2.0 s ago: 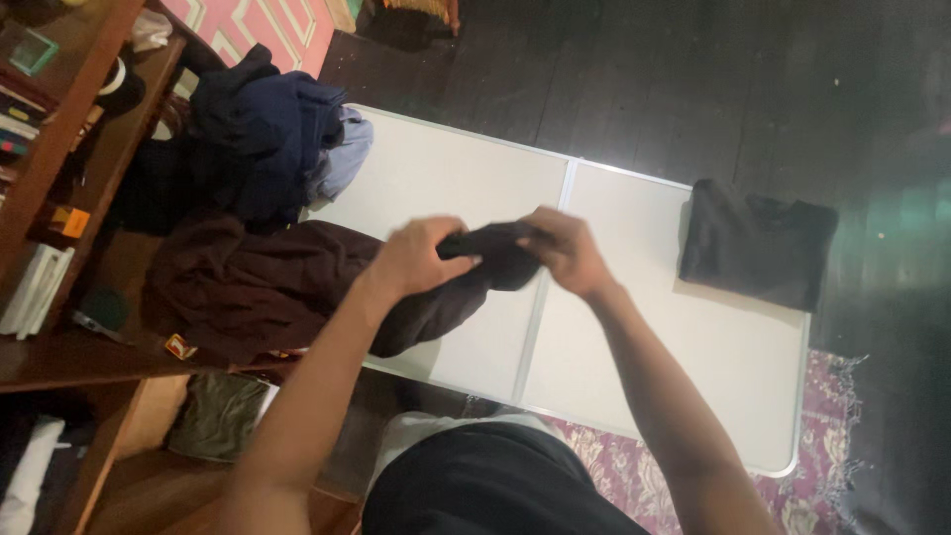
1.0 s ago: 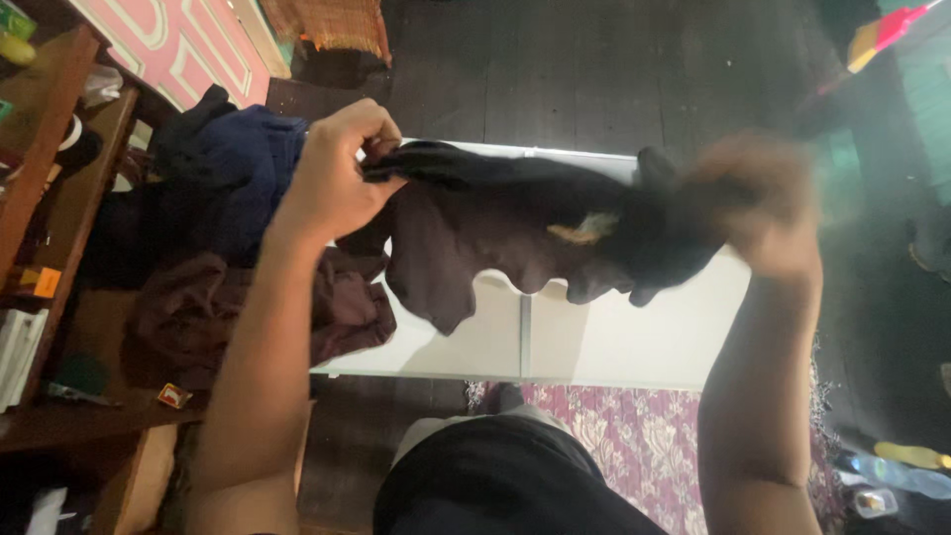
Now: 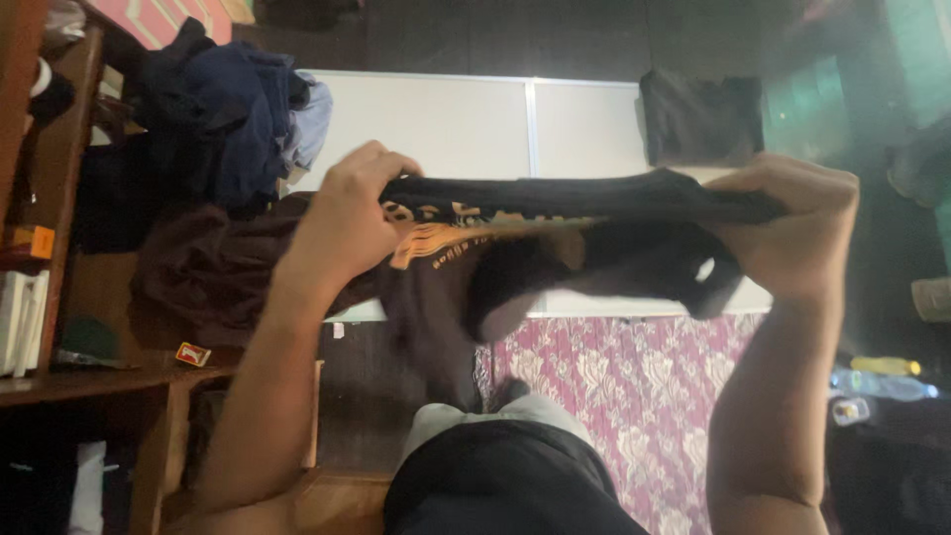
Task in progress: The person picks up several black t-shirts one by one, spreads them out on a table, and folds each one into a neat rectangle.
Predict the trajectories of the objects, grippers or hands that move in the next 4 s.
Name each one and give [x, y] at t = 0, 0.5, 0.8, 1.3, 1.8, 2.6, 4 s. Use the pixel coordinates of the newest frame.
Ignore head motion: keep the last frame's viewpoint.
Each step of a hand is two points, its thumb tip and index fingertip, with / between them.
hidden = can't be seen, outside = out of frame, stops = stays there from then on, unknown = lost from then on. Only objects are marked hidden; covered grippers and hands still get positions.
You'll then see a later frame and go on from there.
black t-shirt with Wave Breaker print: [542, 245] [567, 277] [552, 284] [579, 321] [554, 324] [514, 279] [548, 314]
left hand: [412, 215]/[414, 179] [414, 275]/[405, 240] [414, 243]/[382, 201] [330, 274]/[347, 262] [444, 267]/[413, 224] [345, 166]/[358, 130] [375, 273]/[359, 251]
right hand: [692, 189]/[712, 176] [766, 223]/[779, 206] [790, 238]/[808, 231] [894, 349]/[902, 309] [823, 253]/[825, 234] [745, 225]/[737, 214] [802, 270]/[805, 266]

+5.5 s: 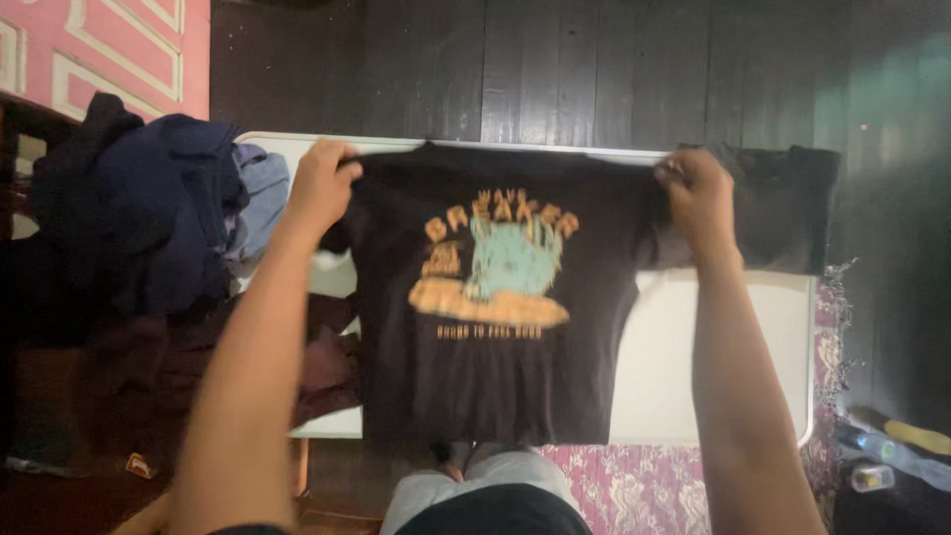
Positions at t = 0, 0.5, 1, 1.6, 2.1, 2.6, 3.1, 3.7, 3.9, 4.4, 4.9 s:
black t-shirt with Wave Breaker print: [493, 300] [496, 283] [494, 284] [492, 283] [495, 276] [489, 270] [484, 273] [494, 269] stops
left hand: [359, 165]/[353, 152] [369, 212]/[336, 211] [360, 192]/[358, 196] [327, 228]/[323, 224] [360, 204]/[350, 188] [347, 203]/[330, 189] [317, 180]/[298, 183] [434, 162]/[426, 155] [430, 139]/[418, 134] [375, 171]/[354, 135] [326, 181]/[313, 182]
right hand: [663, 176]/[667, 164] [630, 255]/[657, 237] [645, 226]/[657, 223] [648, 243]/[676, 239] [626, 201]/[639, 178] [630, 191]/[642, 183] [651, 214]/[661, 215] [574, 166]/[582, 163] [583, 144]/[591, 142] [624, 187]/[646, 160] [653, 224]/[669, 211]

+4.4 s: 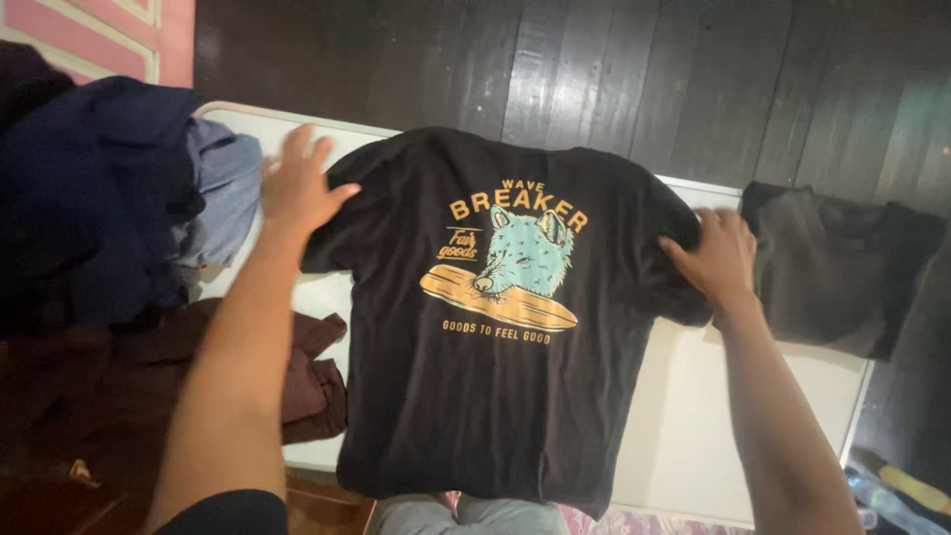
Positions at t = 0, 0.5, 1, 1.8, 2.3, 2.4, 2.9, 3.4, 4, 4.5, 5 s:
left hand: [354, 194]/[328, 146] [294, 196]/[278, 195] [302, 202]/[293, 197] [309, 228]/[291, 223] [285, 207]/[267, 206] [284, 209]/[265, 206] [404, 365]/[396, 347] [390, 436]/[379, 417] [378, 454]/[346, 444] [373, 456]/[348, 447] [369, 459]/[354, 462]
right hand: [663, 242]/[697, 210] [691, 288]/[712, 271] [711, 280]/[717, 275] [739, 283]/[777, 262] [749, 253]/[770, 253] [769, 247]/[785, 244] [679, 323]/[720, 321] [698, 316]/[706, 321] [691, 333]/[706, 344] [744, 261]/[751, 266] [678, 352]/[710, 338]

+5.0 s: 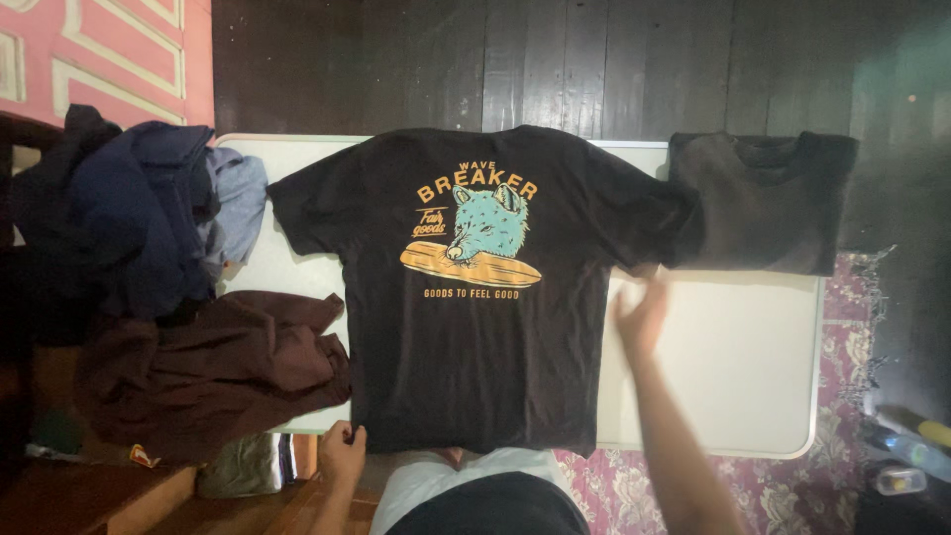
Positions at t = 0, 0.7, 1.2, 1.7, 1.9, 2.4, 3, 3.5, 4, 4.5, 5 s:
left hand: [364, 423]/[352, 427] [365, 418]/[354, 414] [360, 421]/[348, 423] [428, 389]/[425, 372] [485, 352]/[482, 329] [492, 355]/[488, 330] [491, 357]/[488, 333] [492, 354]/[489, 331] [493, 355]/[490, 331] [416, 389]/[417, 367] [415, 394]/[411, 371]
right hand: [621, 290]/[645, 273] [559, 428]/[574, 411] [523, 460]/[517, 452] [529, 407]/[531, 392] [531, 407]/[533, 392] [517, 413]/[521, 396] [506, 416]/[512, 397] [501, 422]/[509, 400] [513, 433]/[521, 410] [567, 434]/[563, 432] [544, 375]/[534, 354]

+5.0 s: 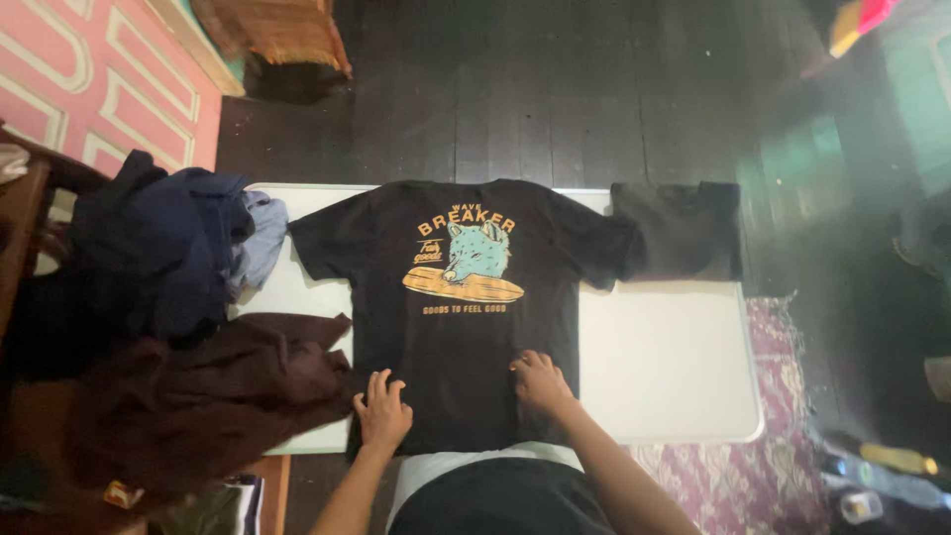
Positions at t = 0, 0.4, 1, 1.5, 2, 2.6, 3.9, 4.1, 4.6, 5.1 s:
black t-shirt with Wave Breaker print: [464, 309] [464, 309] [467, 310] [461, 308] [466, 303] [465, 299] [442, 312] [438, 313] [430, 297] [433, 301]
left hand: [402, 406]/[399, 384] [495, 426]/[493, 404] [574, 434]/[557, 430] [568, 437]/[562, 440] [576, 441]/[563, 434] [572, 437]/[563, 432] [513, 452]/[497, 443] [492, 466]/[483, 459] [433, 245]/[415, 243] [426, 222]/[416, 228]
right hand: [522, 385]/[513, 366] [558, 391]/[541, 363] [601, 301]/[611, 294] [584, 267]/[592, 282] [600, 232]/[598, 232] [609, 219]/[610, 217] [461, 209]/[464, 196] [454, 291]/[453, 279] [464, 390]/[474, 373] [465, 387]/[473, 377]

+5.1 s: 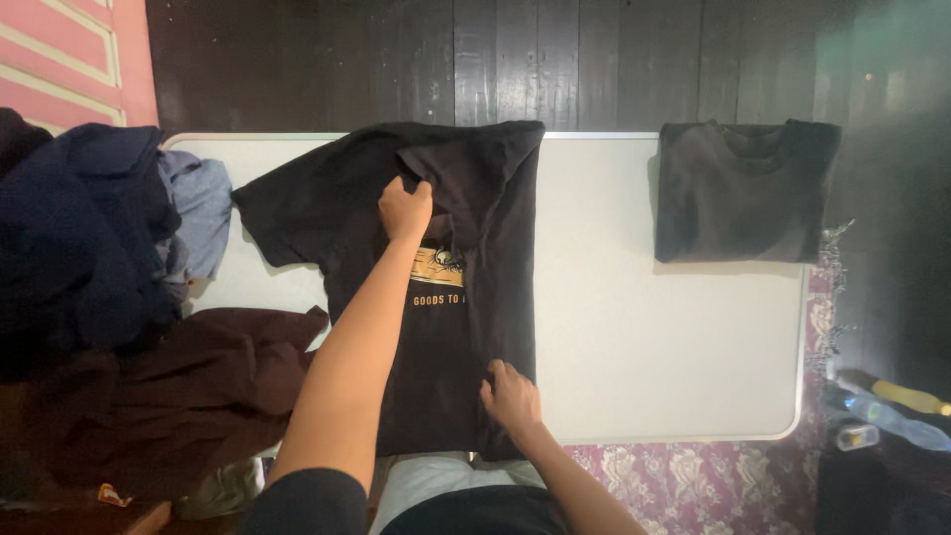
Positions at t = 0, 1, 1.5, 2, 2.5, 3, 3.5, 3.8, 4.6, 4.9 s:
black t-shirt with Wave Breaker print: [441, 290] [446, 287] [447, 290] [447, 284] [448, 289] [444, 286] [448, 280] [447, 280] [437, 293] [414, 301]
left hand: [422, 180]/[409, 187] [417, 196]/[390, 183] [428, 200]/[414, 186] [429, 219]/[409, 192] [427, 217]/[402, 206] [428, 198]/[423, 199] [428, 190]/[424, 195] [427, 189]/[423, 192] [419, 232]/[388, 211] [313, 249]/[276, 257]
right hand: [485, 381]/[493, 368] [478, 411]/[490, 381] [488, 434]/[492, 400] [489, 447]/[492, 422] [488, 443]/[490, 432] [539, 180]/[537, 153] [535, 133]/[526, 122] [544, 129]/[528, 121] [467, 287]/[464, 243] [449, 279]/[434, 242]

